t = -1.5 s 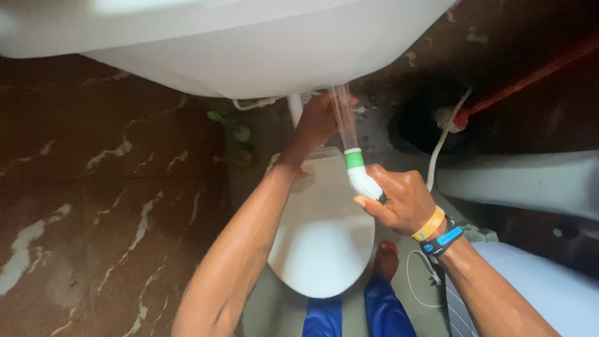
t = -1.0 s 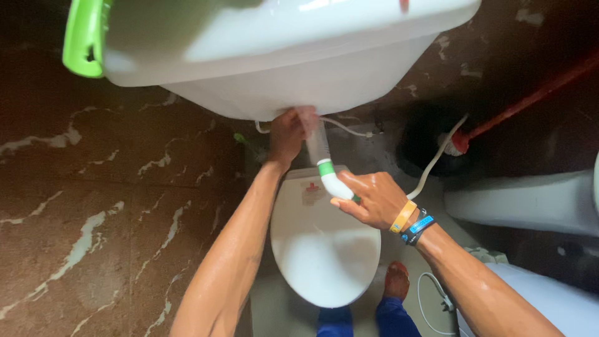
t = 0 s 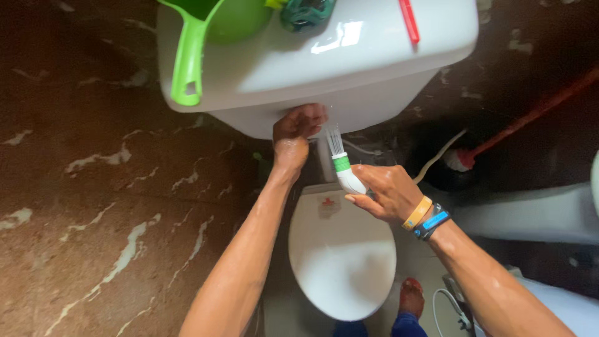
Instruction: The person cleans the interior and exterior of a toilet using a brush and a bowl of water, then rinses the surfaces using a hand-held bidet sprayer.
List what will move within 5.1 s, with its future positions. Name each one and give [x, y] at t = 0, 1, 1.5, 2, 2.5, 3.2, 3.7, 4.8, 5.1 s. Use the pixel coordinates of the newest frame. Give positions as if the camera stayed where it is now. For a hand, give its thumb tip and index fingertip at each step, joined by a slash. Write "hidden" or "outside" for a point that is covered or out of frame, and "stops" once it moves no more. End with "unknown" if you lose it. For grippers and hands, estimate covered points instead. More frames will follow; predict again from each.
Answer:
white and green bidet sprayer: [349, 180] [365, 226] [378, 273] [377, 293] [372, 306] [372, 259] [386, 234] [368, 224] [353, 217]
white toilet lid: [343, 255] [343, 255] [343, 255] [335, 226] [330, 234] [336, 214] [330, 152] [322, 146] [322, 146]
left hand: [313, 115]/[317, 108] [326, 200]/[331, 195] [333, 251]/[333, 247] [323, 269]/[309, 279] [323, 269]/[312, 275] [321, 179]/[327, 181] [302, 111]/[314, 121] [313, 137]/[326, 136] [299, 130]/[308, 127]
right hand: [347, 198]/[350, 172] [364, 238]/[367, 226] [383, 286]/[382, 269] [383, 300]/[379, 284] [381, 315]/[374, 295] [375, 283]/[378, 260] [383, 251]/[392, 233] [370, 243]/[377, 224] [358, 235]/[361, 216]

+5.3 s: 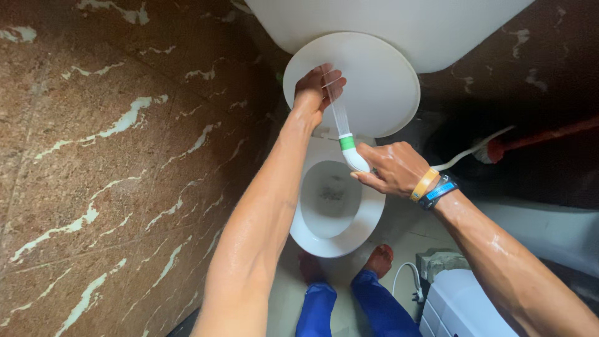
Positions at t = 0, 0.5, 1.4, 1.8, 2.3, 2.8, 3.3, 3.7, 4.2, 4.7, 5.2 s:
white and green bidet sprayer: [355, 158] [332, 168] [361, 182] [390, 182] [385, 193] [354, 196] [365, 204] [360, 201] [357, 179] [354, 171] [371, 169]
left hand: [321, 69]/[330, 67] [303, 102]/[309, 98] [322, 132]/[329, 128] [357, 120]/[366, 117] [358, 143]/[364, 141] [329, 148]/[338, 148] [323, 164]/[329, 162] [330, 161]/[335, 161] [334, 155]/[331, 148] [341, 145]/[327, 128] [364, 162]/[364, 138]
right hand: [355, 174]/[363, 159] [337, 182]/[342, 165] [357, 196]/[371, 185] [379, 194]/[393, 185] [377, 203]/[388, 195] [353, 209]/[362, 198] [362, 217]/[369, 208] [361, 213]/[361, 201] [360, 190]/[365, 187] [356, 180]/[364, 179] [370, 178]/[375, 177]

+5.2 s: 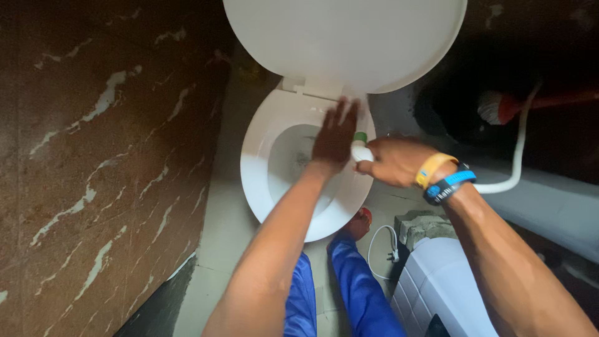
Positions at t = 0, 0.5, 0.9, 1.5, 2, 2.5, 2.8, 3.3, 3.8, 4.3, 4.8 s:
white and green bidet sprayer: [361, 153] [345, 189] [325, 184] [298, 208] [306, 237] [325, 264] [341, 272] [380, 256] [403, 209] [433, 246] [416, 184]
white toilet seat ring: [307, 165] [307, 165] [307, 165] [307, 165] [307, 165] [307, 165] [307, 165] [307, 165] [305, 170] [322, 158] [349, 12]
left hand: [350, 133]/[353, 98] [318, 135]/[323, 123] [291, 137]/[298, 124] [267, 158]/[249, 131] [270, 179]/[255, 177] [287, 213]/[288, 210] [297, 224]/[304, 214] [331, 228]/[329, 215] [336, 236]/[335, 219] [359, 189]/[368, 186] outside/[427, 7]
right hand: [358, 168]/[365, 163] [348, 204]/[356, 188] [327, 196]/[337, 181] [306, 221]/[312, 201] [320, 247]/[319, 230] [343, 277]/[340, 254] [359, 286]/[360, 263] [391, 275]/[398, 255] [411, 228]/[418, 209] [436, 267]/[438, 234] [404, 214]/[428, 191]

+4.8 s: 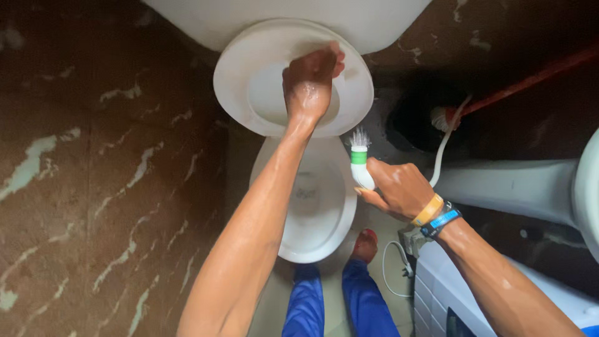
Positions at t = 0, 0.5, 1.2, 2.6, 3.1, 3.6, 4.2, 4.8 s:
white and green bidet sprayer: [361, 174] [333, 157] [291, 145] [301, 178] [338, 177] [343, 181] [370, 157] [364, 168]
left hand: [331, 53]/[338, 69] [340, 78]/[356, 93] [262, 69]/[284, 75] [281, 148]/[286, 143] [310, 156]/[314, 150] [315, 155]/[316, 150] [355, 96]/[368, 107] [355, 102]/[366, 106]
right hand: [358, 195]/[371, 177] [331, 175]/[348, 160] [292, 161]/[302, 146] [304, 190]/[311, 177] [340, 189]/[348, 179] [346, 194]/[352, 183] [369, 174]/[385, 160] [366, 186]/[378, 169]

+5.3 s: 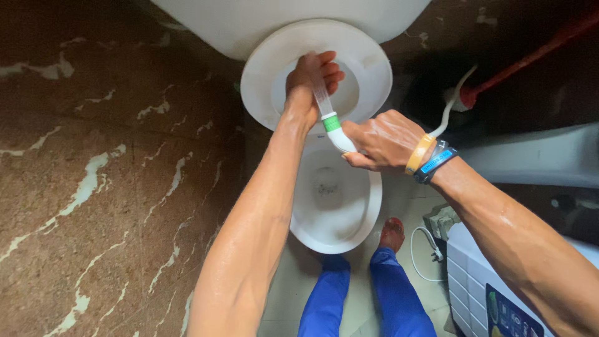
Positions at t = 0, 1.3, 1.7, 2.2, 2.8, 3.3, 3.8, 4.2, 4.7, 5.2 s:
white and green bidet sprayer: [340, 139] [400, 229] [404, 219] [385, 213] [384, 209] [381, 195] [378, 189] [366, 180] [366, 193] [372, 211]
left hand: [312, 53]/[333, 56] [385, 187]/[389, 191] [384, 209]/[385, 207] [356, 206]/[358, 203] [353, 205]/[356, 200] [359, 191]/[363, 188] [359, 190]/[363, 187] [357, 189]/[361, 187] [354, 192]/[358, 193] [351, 206]/[354, 209]
right hand: [348, 154]/[356, 136] [406, 238]/[410, 224] [415, 228]/[415, 218] [397, 218]/[399, 216] [393, 212]/[395, 208] [390, 198]/[390, 194] [388, 190]/[389, 186] [378, 188]/[377, 183] [374, 204]/[376, 202] [381, 223]/[382, 220]

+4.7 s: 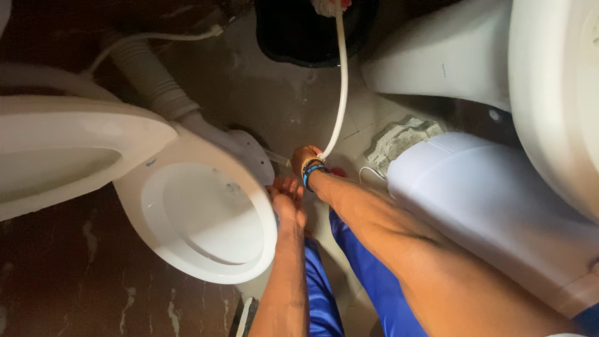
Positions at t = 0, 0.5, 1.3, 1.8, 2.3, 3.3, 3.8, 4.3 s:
white and green bidet sprayer: [292, 164] [312, 175] [311, 202] [219, 293] outside [152, 264] [185, 249] [194, 249]
left hand: [268, 187]/[278, 177] [276, 199]/[285, 194] [285, 213]/[291, 205] [250, 263]/[260, 247] [187, 313]/[190, 292] [139, 247]/[156, 235] [180, 229]/[194, 222] [192, 249]/[202, 243]
right hand: [307, 173]/[309, 167] [328, 185]/[327, 179] [328, 202]/[328, 197] [240, 293]/[230, 272] outside [152, 285]/[157, 264] [184, 270]/[199, 256] [202, 277]/[208, 249]

